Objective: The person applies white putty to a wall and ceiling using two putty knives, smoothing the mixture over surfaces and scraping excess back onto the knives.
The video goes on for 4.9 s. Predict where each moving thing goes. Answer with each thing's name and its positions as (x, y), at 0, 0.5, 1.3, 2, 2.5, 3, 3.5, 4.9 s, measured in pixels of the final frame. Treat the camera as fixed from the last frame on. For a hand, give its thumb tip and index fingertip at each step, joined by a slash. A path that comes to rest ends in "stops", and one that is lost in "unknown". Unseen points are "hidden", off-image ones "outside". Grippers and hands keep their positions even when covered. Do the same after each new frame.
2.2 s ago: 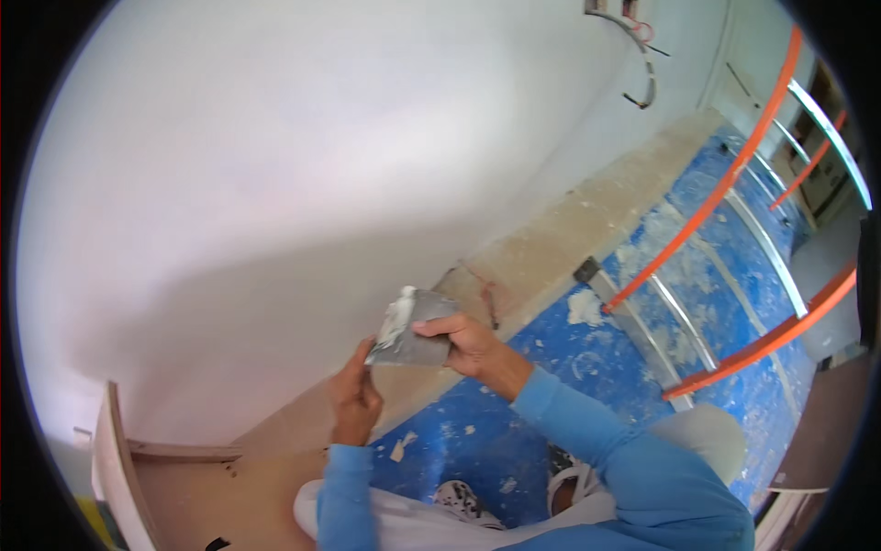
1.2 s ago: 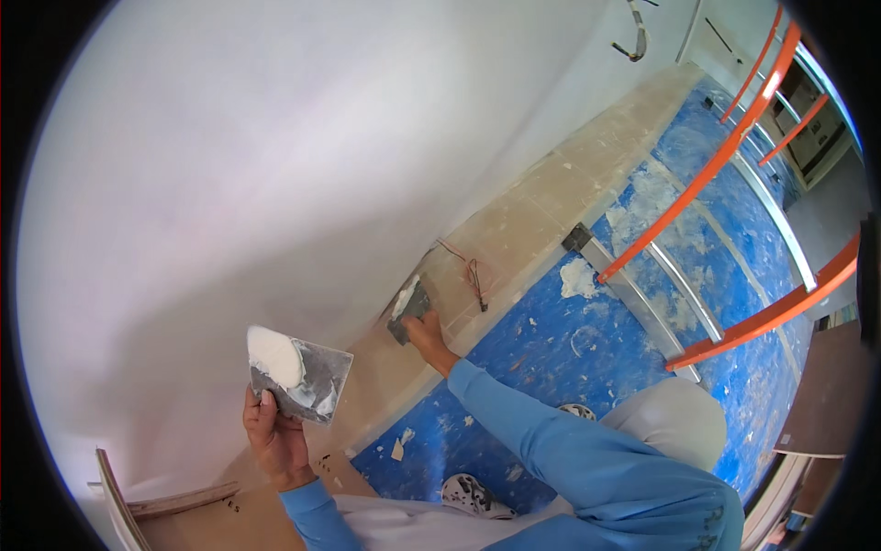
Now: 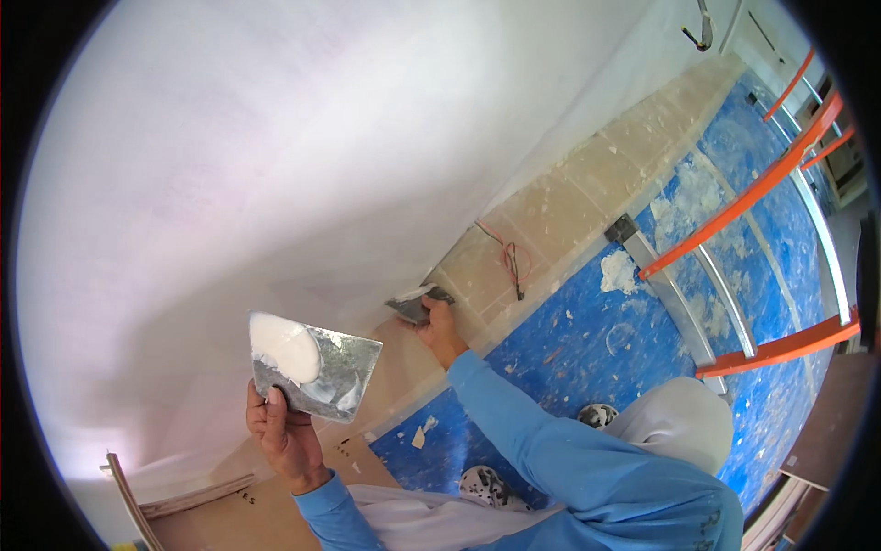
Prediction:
metal putty knife with a blob of white putty: (312, 368) (327, 352) (354, 344) (432, 331) (409, 350) (383, 341) (381, 314) (416, 339)
metal putty knife with putty along its edge: (417, 304) (457, 251) (520, 166) (469, 309) (517, 248) (544, 217) (418, 330) (585, 87)
left hand: (269, 392)/(267, 367) (281, 375)/(283, 352) (303, 363)/(306, 338) (400, 351)/(409, 330) (363, 359)/(370, 333) (353, 357)/(350, 334) (367, 359)/(355, 333) (376, 356)/(376, 335)
right hand: (419, 295)/(415, 289) (467, 245)/(463, 241) (536, 159)/(528, 158) (485, 317)/(453, 285) (515, 245)/(509, 248) (560, 221)/(557, 218) (436, 317)/(416, 303) (590, 113)/(586, 79)

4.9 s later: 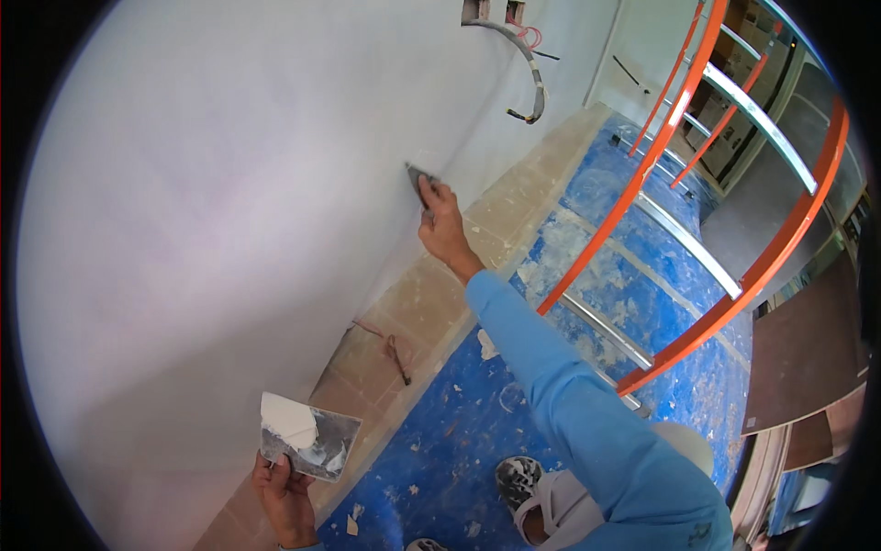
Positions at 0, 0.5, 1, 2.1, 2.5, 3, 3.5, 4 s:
metal putty knife with a blob of white putty: (308, 437) (300, 439) (291, 434) (273, 427) stops
metal putty knife with putty along its edge: (421, 186) (433, 164) (397, 241) (337, 346) (411, 275) (394, 211) (417, 172) (397, 233)
left hand: (278, 455)/(274, 438) (274, 459)/(269, 440) (262, 458)/(259, 434) (251, 453)/(242, 428) stops
right hand: (428, 209)/(421, 178) (447, 189)/(430, 155) (408, 267)/(396, 230) (338, 366)/(335, 336) (412, 285)/(405, 264) (402, 246)/(393, 205) (432, 195)/(422, 166) (402, 253)/(390, 223)

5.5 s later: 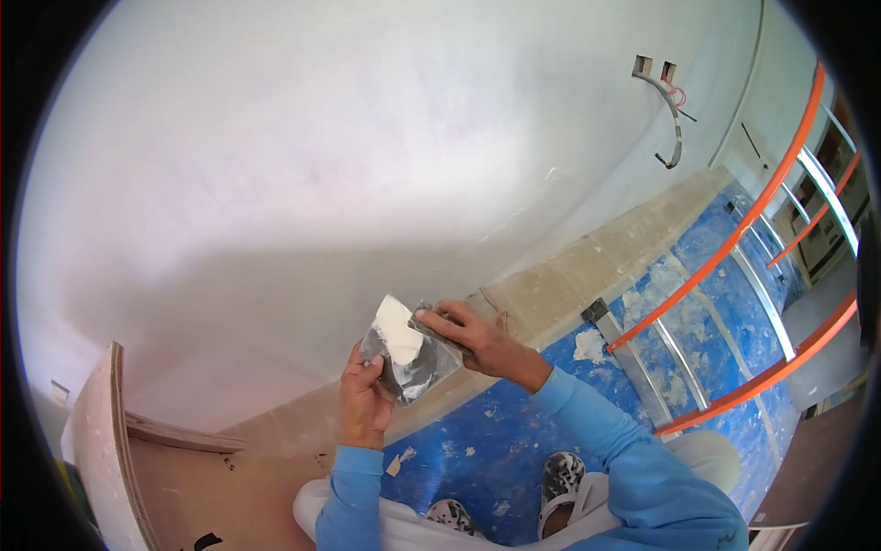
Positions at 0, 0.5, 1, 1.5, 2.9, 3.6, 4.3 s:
metal putty knife with a blob of white putty: (405, 350) (410, 351) (422, 356) (361, 349) (364, 332) (393, 316) (406, 319)
metal putty knife with putty along its edge: (438, 328) (473, 354) (603, 172) (544, 195) (438, 265) (520, 296) (618, 151)
left hand: (380, 356)/(379, 330) (383, 356)/(383, 336) (381, 359)/(388, 341) (315, 359)/(319, 327) (330, 345)/(337, 326) (361, 327)/(363, 303) (357, 322)/(366, 302)
right hand: (461, 341)/(420, 316) (488, 333)/(474, 328) (599, 187)/(599, 177) (550, 221)/(546, 189) (440, 280)/(427, 258) (526, 300)/(500, 281) (610, 160)/(604, 157)

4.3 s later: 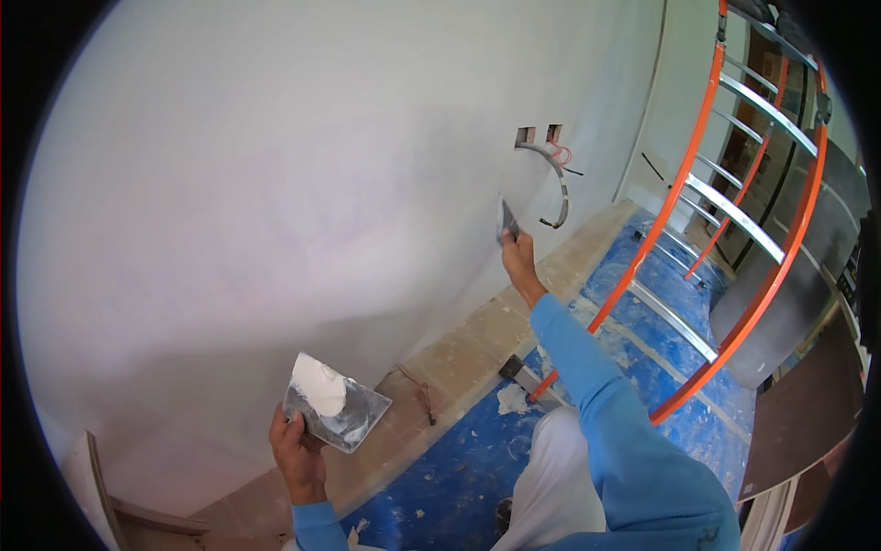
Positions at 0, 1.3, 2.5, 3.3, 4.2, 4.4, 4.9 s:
metal putty knife with a blob of white putty: (333, 405) (281, 388) (376, 402) (355, 400) (321, 387) (337, 383) (348, 411)
metal putty knife with putty along its edge: (508, 222) (414, 334) (411, 390) (405, 383) (401, 367) (372, 388) (470, 330)
left hand: (292, 411)/(297, 394) (256, 414)/(254, 392) (351, 410)/(355, 391) (329, 410)/(333, 404) (308, 408)/(301, 390) (328, 420)/(321, 397) (327, 418)/(332, 407)
right hand: (500, 232)/(495, 229) (420, 333)/(406, 330) (425, 409)/(384, 379) (417, 368)/(409, 371) (412, 359)/(395, 358) (386, 384)/(368, 375) (476, 336)/(461, 314)

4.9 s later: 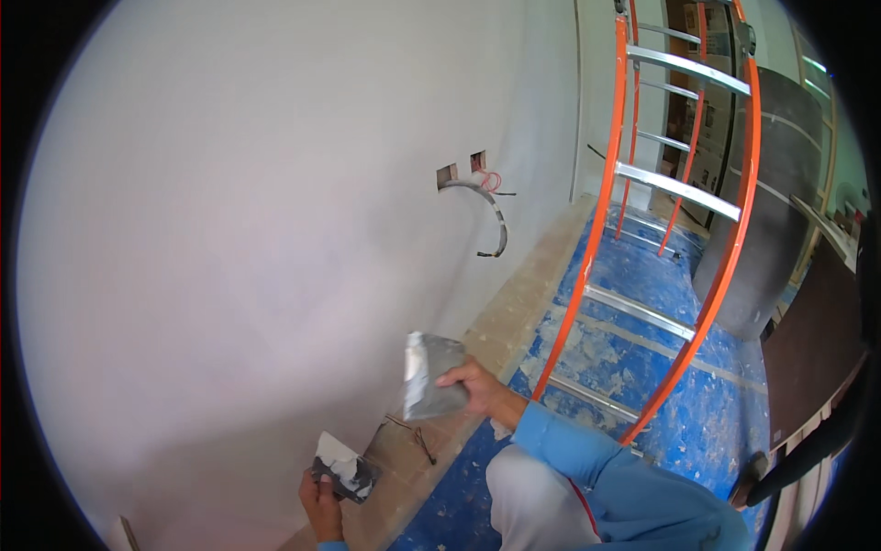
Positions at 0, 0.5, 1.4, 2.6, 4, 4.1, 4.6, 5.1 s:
metal putty knife with a blob of white putty: (344, 468) (321, 477) (334, 481) (342, 481) (341, 474) (342, 475) (372, 451) (363, 452)
metal putty knife with putty along its edge: (434, 376) (471, 220) (420, 143) (431, 228) (413, 157) (413, 149) (389, 392) (407, 412)
left hand: (326, 478)/(329, 468) (297, 488)/(296, 476) (306, 489)/(309, 480) (313, 488)/(317, 493) (314, 485)/(313, 471) (313, 486)/(313, 472) (343, 471)/(341, 456) (333, 469)/(332, 452)
right hand: (439, 381)/(423, 363) (468, 220)/(465, 221) (444, 161)/(423, 141) (450, 243)/(432, 220) (440, 175)/(416, 147) (440, 168)/(416, 140) (430, 390)/(373, 384) (432, 420)/(405, 402)

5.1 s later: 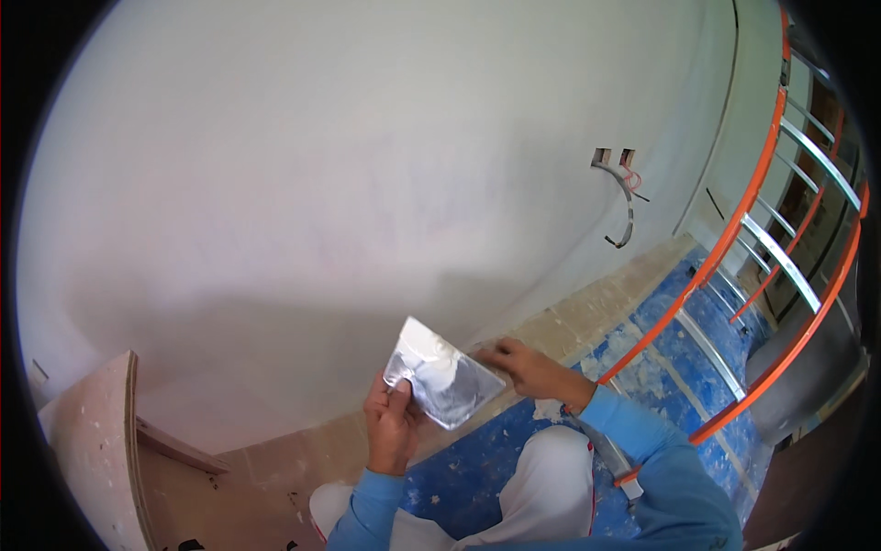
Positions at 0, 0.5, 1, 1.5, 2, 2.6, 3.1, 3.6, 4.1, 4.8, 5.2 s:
metal putty knife with a blob of white putty: (439, 375) (453, 362) (416, 389) (431, 401) (430, 397) (419, 397) (436, 383) (456, 374) (494, 342) hidden hidden
metal putty knife with putty along its edge: (487, 354) (494, 364) (569, 140) (568, 119) (559, 101) (548, 216) (507, 271) (484, 350) (618, 311) (403, 366) hidden
left hand: (402, 381)/(405, 364) (423, 404)/(444, 379) (397, 392)/(398, 384) (410, 404)/(413, 395) (406, 400)/(409, 391) (393, 399)/(394, 396) (407, 385)/(412, 376) (430, 374)/(430, 355) (442, 360)/(439, 357) unknown
right hand: (506, 370)/(490, 344) (507, 360)/(490, 344) (593, 163)/(580, 132) (586, 143)/(574, 118) (585, 127)/(567, 101) (554, 237)/(550, 207) (510, 295)/(508, 271) (502, 370)/(465, 336) (616, 283)/(586, 306) (384, 283)/(362, 280) unknown

